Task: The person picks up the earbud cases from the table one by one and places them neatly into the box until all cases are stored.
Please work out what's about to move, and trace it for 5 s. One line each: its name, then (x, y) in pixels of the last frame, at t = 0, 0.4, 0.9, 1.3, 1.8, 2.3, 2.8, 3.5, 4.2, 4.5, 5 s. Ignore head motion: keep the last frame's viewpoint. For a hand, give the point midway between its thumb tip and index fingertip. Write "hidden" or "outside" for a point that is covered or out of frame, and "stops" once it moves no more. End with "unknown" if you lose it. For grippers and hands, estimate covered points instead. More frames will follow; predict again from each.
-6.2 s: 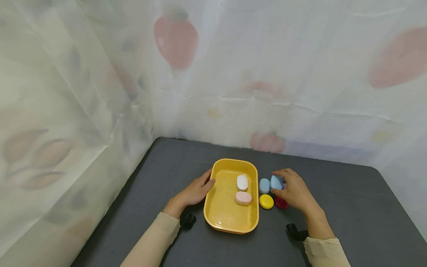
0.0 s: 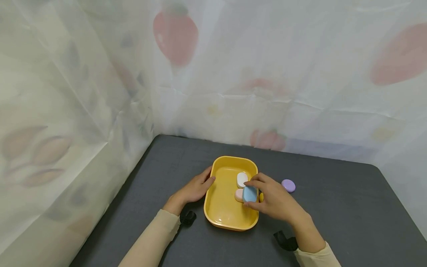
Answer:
light blue oval earbud case: (250, 194) (248, 197) (246, 201) (245, 205) (244, 208) (243, 209) stops
right hand: (240, 197) (238, 199) (235, 202) (235, 208) (234, 211) (234, 213) (233, 214) stops

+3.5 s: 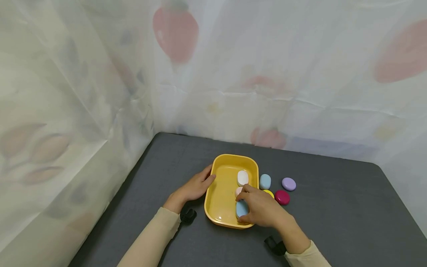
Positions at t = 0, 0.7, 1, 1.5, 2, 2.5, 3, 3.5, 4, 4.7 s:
right hand: (233, 213) (233, 214) (233, 214) (232, 214) (232, 214) (232, 213) (233, 209) (236, 200) (239, 197) (244, 192)

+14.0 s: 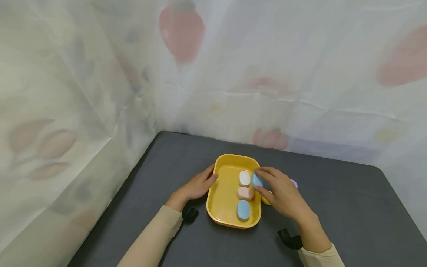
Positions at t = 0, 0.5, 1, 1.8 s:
light blue oval earbud case: (257, 181) (253, 184) (251, 187) (246, 194)
right hand: (250, 181) (246, 185) (243, 188) (237, 194)

